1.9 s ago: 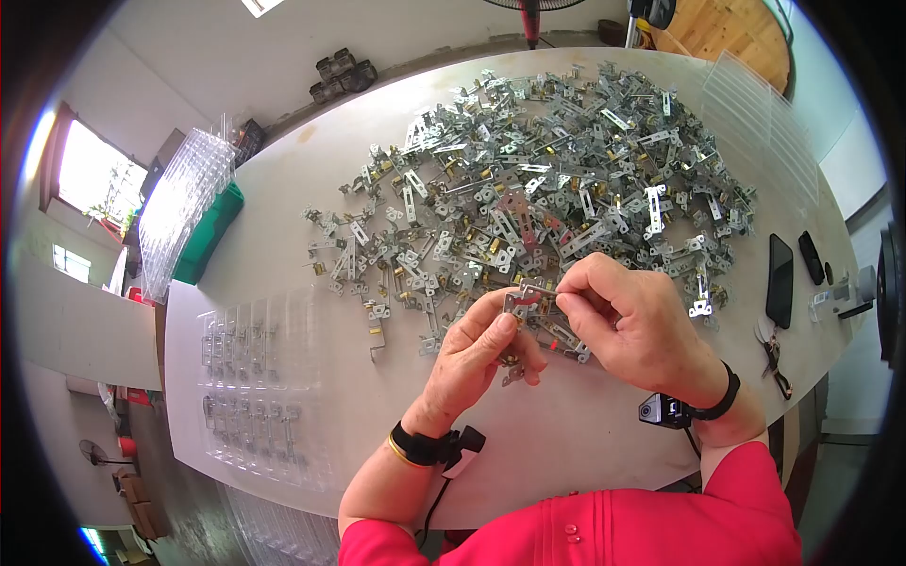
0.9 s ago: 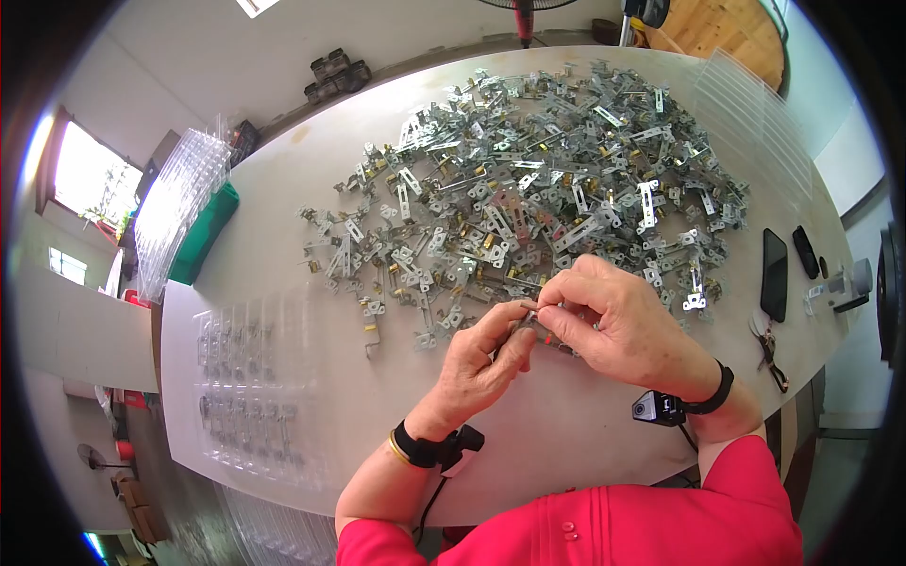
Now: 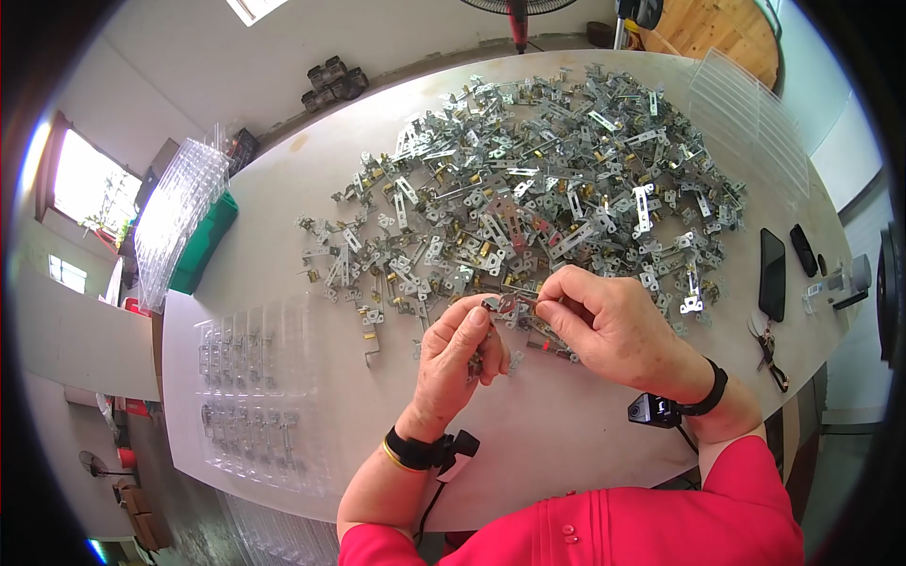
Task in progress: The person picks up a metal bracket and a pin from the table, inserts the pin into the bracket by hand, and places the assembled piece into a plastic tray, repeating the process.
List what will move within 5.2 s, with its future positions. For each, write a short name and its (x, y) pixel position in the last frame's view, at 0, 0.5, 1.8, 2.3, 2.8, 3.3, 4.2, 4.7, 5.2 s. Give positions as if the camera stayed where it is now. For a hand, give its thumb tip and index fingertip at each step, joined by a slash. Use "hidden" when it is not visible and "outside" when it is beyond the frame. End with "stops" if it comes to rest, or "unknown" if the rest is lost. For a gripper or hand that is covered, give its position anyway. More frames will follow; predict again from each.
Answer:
slotted metal bracket: (490, 328) (491, 327) (515, 344) (494, 339) (487, 302) (496, 332) (503, 340) (513, 335) (508, 371)
thin metal pin: (527, 300) (529, 301) (530, 293) (525, 325) (533, 286) (524, 307) (522, 320) (521, 329) (527, 293)
left hand: (471, 306)/(507, 300) (480, 312)/(505, 302) (526, 338)/(532, 339) (463, 303)/(513, 313) (471, 318)/(483, 268) (473, 314)/(504, 317) (501, 322)/(510, 333) (524, 338)/(514, 344) (529, 344)/(523, 349)
right hand: (548, 311)/(554, 305) (549, 309)/(556, 299) (550, 295)/(552, 296) (541, 344)/(541, 334) (549, 281)/(542, 287) (545, 307)/(548, 310) (540, 329)/(550, 319) (535, 342)/(539, 320) (546, 312)/(551, 305)

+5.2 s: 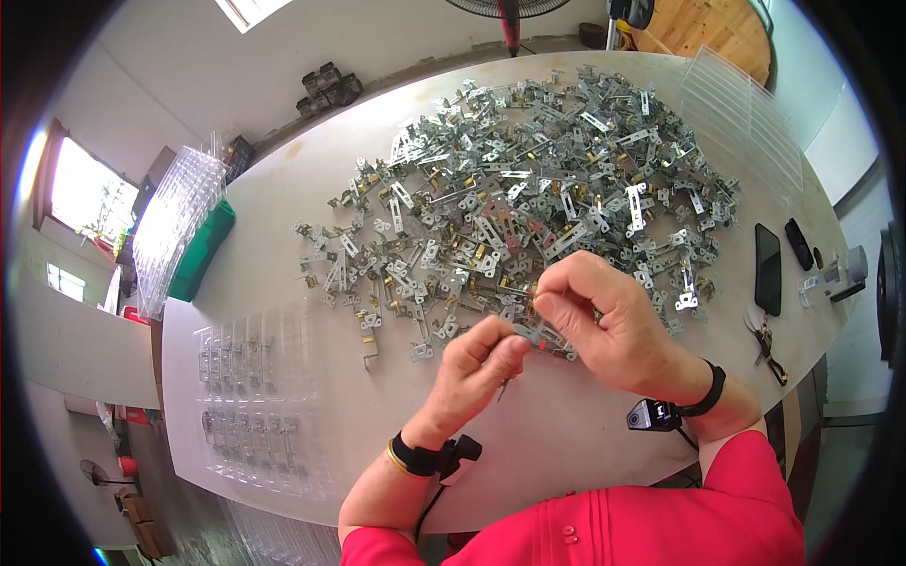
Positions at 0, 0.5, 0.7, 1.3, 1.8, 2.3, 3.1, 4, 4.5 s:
slotted metal bracket: (505, 371) (499, 352) (496, 344) (517, 332) (530, 348) (508, 344) (504, 307) (514, 307) (523, 302)
thin metal pin: (521, 293) (519, 304) (523, 307) (522, 312) (517, 304) (523, 317) (536, 281) (530, 298) (544, 266)
right hand: (540, 310)/(545, 304) (539, 315)/(543, 307) (544, 314)/(549, 306) (541, 310)/(532, 314) (536, 312)/(538, 310) (537, 318)/(541, 322) (559, 290)/(561, 286) (543, 310)/(553, 307) (566, 268)/(569, 263)

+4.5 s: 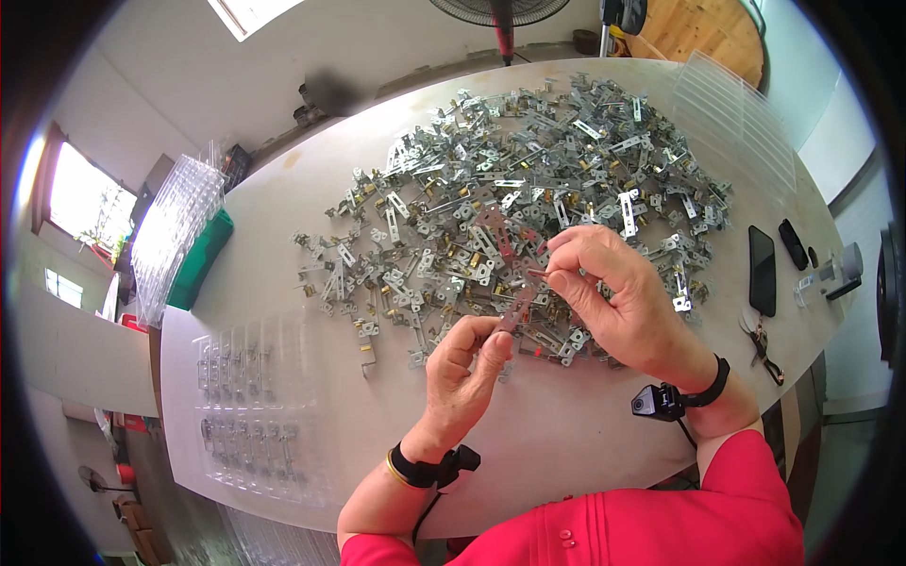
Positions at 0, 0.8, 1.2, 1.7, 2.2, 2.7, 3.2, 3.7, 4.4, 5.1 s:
slotted metal bracket: (517, 308) (504, 341) (478, 308) (294, 319) (255, 361) (266, 357) (272, 359) (280, 371) stops
thin metal pin: (537, 273) (527, 303) (530, 291) (481, 442) (484, 450) (487, 456) stops
slotted metal bracket: (418, 338) (418, 338) (418, 338) (418, 338) (418, 338) (418, 338) (418, 338) (418, 338) (403, 320) (394, 327)
left hand: (504, 338)/(506, 329) (527, 344)/(515, 323) (490, 321)/(476, 309) (301, 334)/(297, 330) (261, 368)/(259, 372) (272, 361)/(267, 365) (279, 362)/(267, 362) (357, 343)/(346, 341) (411, 352)/(408, 339) (408, 361)/(412, 347)
right hand: (558, 275)/(560, 270) (542, 295)/(545, 297) (551, 299)/(549, 294) (498, 443)/(498, 435) unknown

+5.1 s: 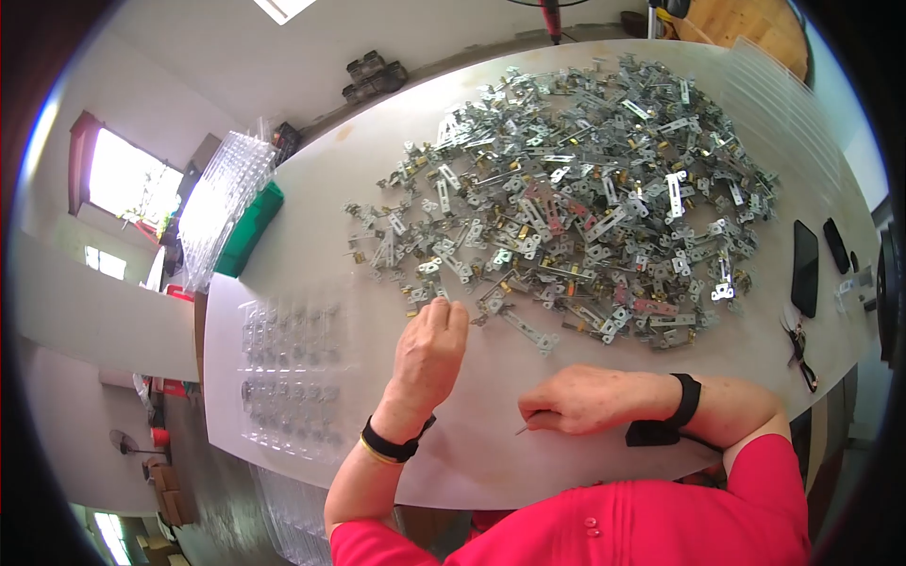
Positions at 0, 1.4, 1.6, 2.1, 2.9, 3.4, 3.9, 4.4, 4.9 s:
thin metal pin: (522, 430) (566, 255) (567, 257) (551, 280) (551, 291) (546, 307) (554, 271) (550, 286) (564, 300)
slotted metal bracket: (440, 294) (557, 301) (565, 309) (566, 320) (525, 333) (540, 311) (530, 307) (528, 303) (552, 308)
left hand: (452, 328)/(457, 314) (510, 304)/(529, 297) (519, 310)/(542, 306) (563, 332)/(571, 322) (512, 296)/(539, 313) (543, 315)/(543, 319) (515, 299)/(537, 319) (503, 293)/(531, 316) (525, 309)/(544, 324)
right hand: (533, 426)/(538, 419) (582, 256)/(580, 261) (585, 262)/(586, 265) (570, 272)/(575, 267) (567, 299)/(572, 297) (562, 313)/(559, 301) (576, 283)/(577, 278) (566, 298)/(571, 292) (577, 299)/(567, 287)

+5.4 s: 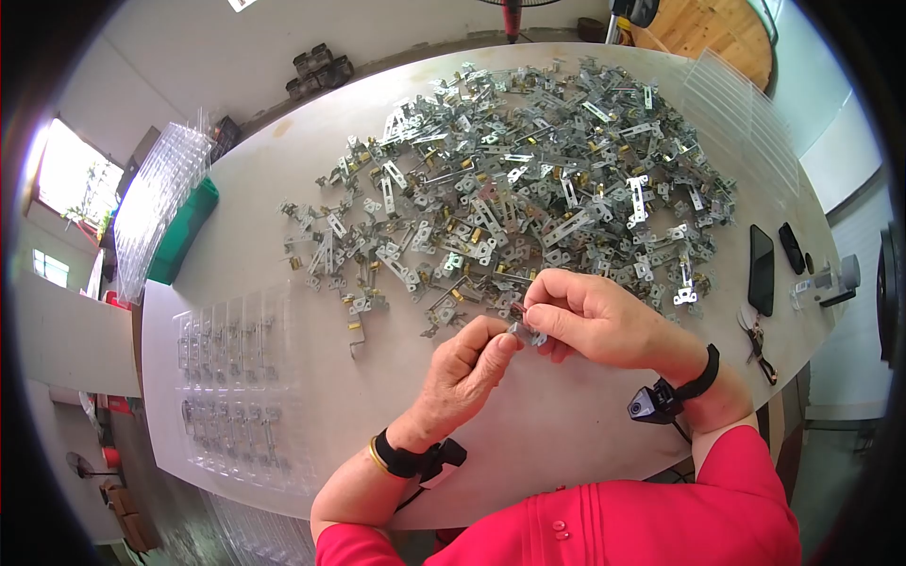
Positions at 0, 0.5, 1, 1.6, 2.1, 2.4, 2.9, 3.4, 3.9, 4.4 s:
thin metal pin: (518, 310) (517, 345) (524, 280) (519, 278) (507, 318) (507, 324) (509, 324) (511, 305) (515, 308) (524, 314)
slotted metal bracket: (522, 331) (498, 342) (495, 314) (482, 326) (486, 341) (497, 327) (496, 338) (480, 342) (479, 344) (509, 335)
left hand: (508, 339)/(515, 345) (485, 317)/(507, 341) (460, 320)/(500, 292) (460, 314)/(489, 320) (479, 320)/(498, 331) (495, 329)/(497, 338) (515, 340)/(506, 342) (469, 313)/(483, 335) (472, 323)/(492, 334) (509, 344)/(500, 343)
right hand: (535, 315)/(531, 322) (534, 345)/(538, 340) (549, 284)/(547, 288) (538, 287)/(541, 293) (524, 330)/(529, 322) (529, 326)/(530, 307) (530, 329)/(525, 318) (532, 315)/(534, 309) (539, 317)/(535, 308) (534, 314)/(526, 308)

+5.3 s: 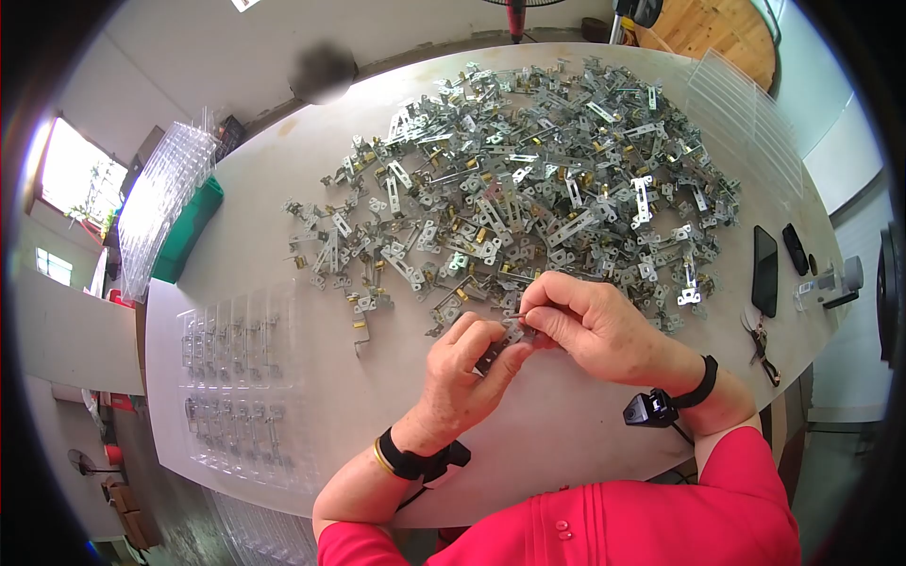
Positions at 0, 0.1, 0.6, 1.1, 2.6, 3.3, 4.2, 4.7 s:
thin metal pin: (517, 317) (516, 310) (523, 279) (520, 304) (583, 302) (525, 335) (494, 450) (493, 453)
slotted metal bracket: (503, 341) (503, 337) (525, 317) (504, 307) (556, 334) (503, 363) (281, 428) (289, 424)
left hand: (520, 348)/(506, 333) (522, 343)/(506, 320) (512, 343)/(523, 354) (503, 329)/(505, 323) (535, 342)/(542, 366) (484, 387)/(472, 374) (288, 443)/(283, 447) (293, 442)/(282, 441)
right hand: (533, 313)/(530, 316) (536, 308)/(534, 310) (548, 283)/(544, 284) (538, 311)/(541, 304) (598, 289)/(583, 286) (533, 344)/(522, 343) (510, 447)/(506, 443) (509, 448)/(506, 444)

